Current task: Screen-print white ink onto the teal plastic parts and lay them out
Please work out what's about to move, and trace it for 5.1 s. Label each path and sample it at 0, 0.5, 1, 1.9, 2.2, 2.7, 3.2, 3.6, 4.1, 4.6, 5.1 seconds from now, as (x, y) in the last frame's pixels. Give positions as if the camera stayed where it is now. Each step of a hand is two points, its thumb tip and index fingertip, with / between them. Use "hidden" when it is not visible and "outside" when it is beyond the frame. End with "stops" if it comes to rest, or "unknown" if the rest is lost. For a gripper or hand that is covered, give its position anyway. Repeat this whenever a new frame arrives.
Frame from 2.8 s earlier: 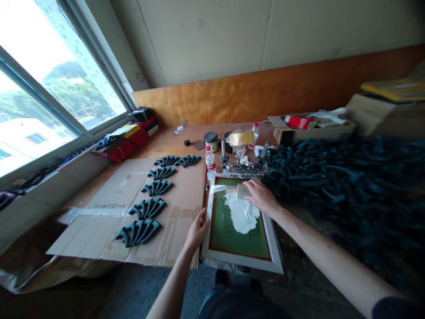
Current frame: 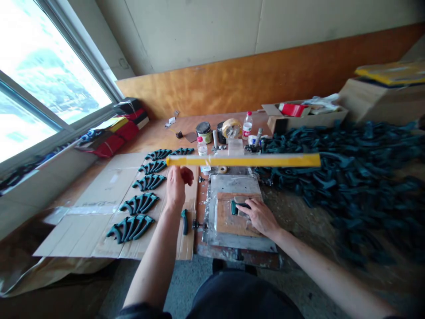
green mesh printing screen frame: (239, 161) (231, 211) (231, 211) (235, 148) (235, 148) (235, 148) (235, 148) (233, 152) (230, 212) stops
small ink-stained squeegee: (236, 147) (233, 185) (233, 212) hidden hidden hidden hidden hidden (228, 183) (231, 205) (232, 177)
teal plastic handle part: (239, 207) hidden hidden (234, 203) (204, 216) hidden hidden hidden (176, 222) stops
left hand: (174, 160)/(190, 164) (201, 213)/(199, 204) (201, 213)/(199, 206) (200, 177)/(207, 181) (209, 215)/(212, 222) unknown
right hand: (250, 212)/(238, 206) (239, 192)/(235, 190) (246, 210)/(241, 213) (243, 205)/(246, 207) (250, 223)/(248, 216) unknown

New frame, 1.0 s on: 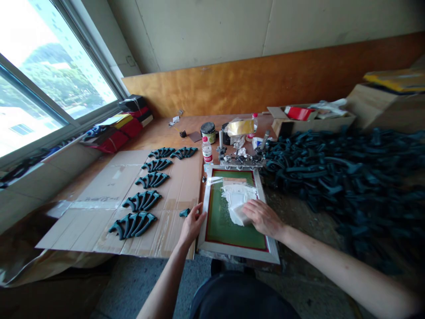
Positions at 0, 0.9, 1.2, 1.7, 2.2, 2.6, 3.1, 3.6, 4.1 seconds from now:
green mesh printing screen frame: (236, 212) (250, 149) (250, 149) (250, 149) (250, 149) (248, 153) (236, 213) (235, 213) (239, 213)
small ink-stained squeegee: (243, 214) hidden hidden hidden hidden hidden (239, 184) (243, 205) (243, 178)
teal plastic handle part: hidden (238, 205) (208, 216) hidden hidden hidden (179, 220) stops
left hand: (205, 212)/(202, 206) (208, 177)/(213, 180) (214, 215)/(216, 222) unknown
right hand: (251, 212)/(246, 215) (247, 207)/(251, 210) (255, 225)/(253, 219) unknown

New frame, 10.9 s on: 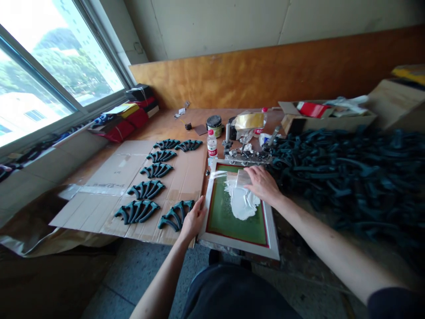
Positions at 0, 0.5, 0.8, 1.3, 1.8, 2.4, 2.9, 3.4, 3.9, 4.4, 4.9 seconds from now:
green mesh printing screen frame: (238, 207) (237, 207) (237, 207) (251, 175) (244, 144) stops
small ink-stained squeegee: (244, 178) (249, 203) (245, 209) (250, 146) stops
teal plastic handle part: (190, 206) (190, 206) (190, 206) (190, 206) (190, 206) (187, 207) (188, 207) (194, 179) (196, 154) stops
teal plastic handle part: (182, 211) (182, 211) (182, 211) (182, 211) (182, 211) (180, 212) (179, 208) (185, 176) (190, 150) stops
teal plastic handle part: (175, 216) (175, 216) (175, 216) (175, 216) (175, 216) (174, 217) (172, 212) (178, 176) (184, 150) stops
teal plastic handle part: (167, 222) (167, 222) (167, 222) (167, 222) (167, 222) (166, 224) (163, 217) (171, 179) (179, 152) stops
teal plastic handle part: hidden hidden hidden (258, 206) (228, 203) (149, 236) (150, 227) (162, 181) (174, 153) (175, 155) (175, 157)
teal plastic handle part: hidden hidden hidden hidden hidden hidden hidden hidden hidden (298, 216) (245, 205)
left hand: (206, 209)/(203, 198) (205, 209)/(204, 201) (205, 208)/(204, 201) (195, 163)/(202, 164) (226, 208)/(234, 214) unknown
right hand: (246, 184)/(245, 172) (255, 207)/(251, 212) (251, 208)/(243, 205) (283, 164)/(284, 160) (241, 205)/(246, 208) (185, 212)/(187, 209) (192, 212)/(191, 210) (247, 199)/(244, 198) unknown

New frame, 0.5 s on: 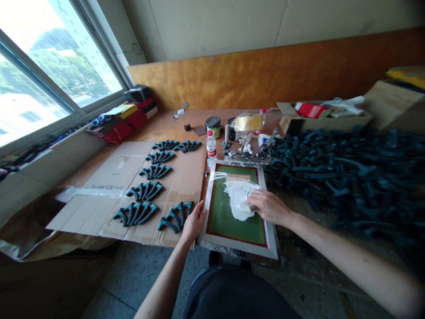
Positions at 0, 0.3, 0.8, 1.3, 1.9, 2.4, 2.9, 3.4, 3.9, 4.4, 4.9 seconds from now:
green mesh printing screen frame: (236, 207) (237, 207) (250, 176) (243, 145) (243, 145) (243, 145) (243, 145) (243, 145) (243, 145) (243, 145) (243, 201)
small ink-stained squeegee: (249, 204) (245, 210) (249, 147) stops
teal plastic handle part: (189, 207) (189, 207) (189, 207) (189, 207) (187, 208) (188, 208) (193, 180) (195, 154) stops
teal plastic handle part: (181, 213) (181, 213) (181, 213) (181, 213) (180, 214) (178, 210) (184, 178) (189, 151) (189, 152) (190, 154) (191, 155)
teal plastic handle part: (175, 218) (175, 218) (175, 218) (175, 218) (174, 219) (172, 214) (177, 178) (183, 151) (184, 153) (185, 154) (185, 156)
teal plastic handle part: (166, 225) (166, 225) (166, 225) (166, 225) (166, 226) (163, 219) (170, 180) (178, 153) (179, 154) (180, 156) (180, 157)
teal plastic handle part: hidden hidden (258, 207) (228, 204) (148, 239) (149, 229) (161, 182) (173, 154) (174, 156) (174, 158) (175, 159)
teal plastic handle part: hidden hidden hidden hidden hidden hidden hidden hidden (297, 216) (244, 206) hidden
left hand: (204, 210)/(203, 202) (205, 210)/(203, 202) (195, 165)/(202, 166) (226, 209)/(234, 215) unknown
right hand: (254, 208)/(250, 213) (251, 208)/(243, 206) (282, 165)/(283, 161) (240, 206)/(245, 209) (184, 214)/(186, 211) (192, 213)/(190, 212) (246, 200)/(243, 199) unknown

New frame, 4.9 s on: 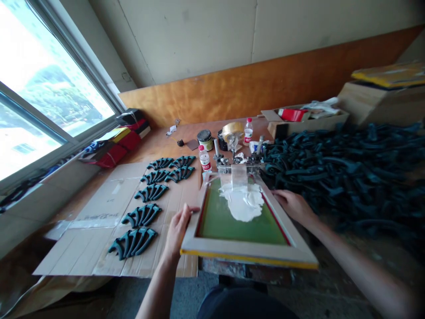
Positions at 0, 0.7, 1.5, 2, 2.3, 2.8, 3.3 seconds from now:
green mesh printing screen frame: (240, 214) (238, 221) (248, 179) (233, 158) (233, 158) (242, 155) (238, 223)
small ink-stained squeegee: (239, 177) (249, 218) (234, 163) hidden hidden hidden (237, 191)
teal plastic handle part: hidden hidden (248, 219) (222, 229) (208, 228) (187, 227) (187, 227)
teal plastic handle part: hidden hidden hidden hidden (305, 221) (243, 217) hidden
left hand: (190, 205)/(199, 206) (206, 227)/(204, 220) (180, 176)/(193, 175) (226, 224)/(235, 232) unknown

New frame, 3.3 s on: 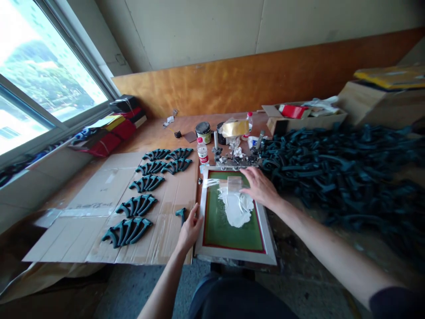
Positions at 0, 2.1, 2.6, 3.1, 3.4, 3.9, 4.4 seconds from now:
green mesh printing screen frame: (234, 215) (243, 145) (243, 145) (243, 145) (243, 145) (237, 212) (233, 215)
small ink-stained squeegee: (235, 184) (232, 146) (232, 146) (232, 146) (232, 146) (232, 146) (244, 218)
teal plastic handle part: hidden hidden (296, 187) (278, 198) (242, 213) hidden hidden
right hand: (244, 187)/(242, 174) (293, 173)/(284, 165) (305, 195)/(295, 185) (278, 200)/(276, 196) (247, 212)/(242, 211) (266, 188)/(262, 182) (249, 213)/(246, 219)

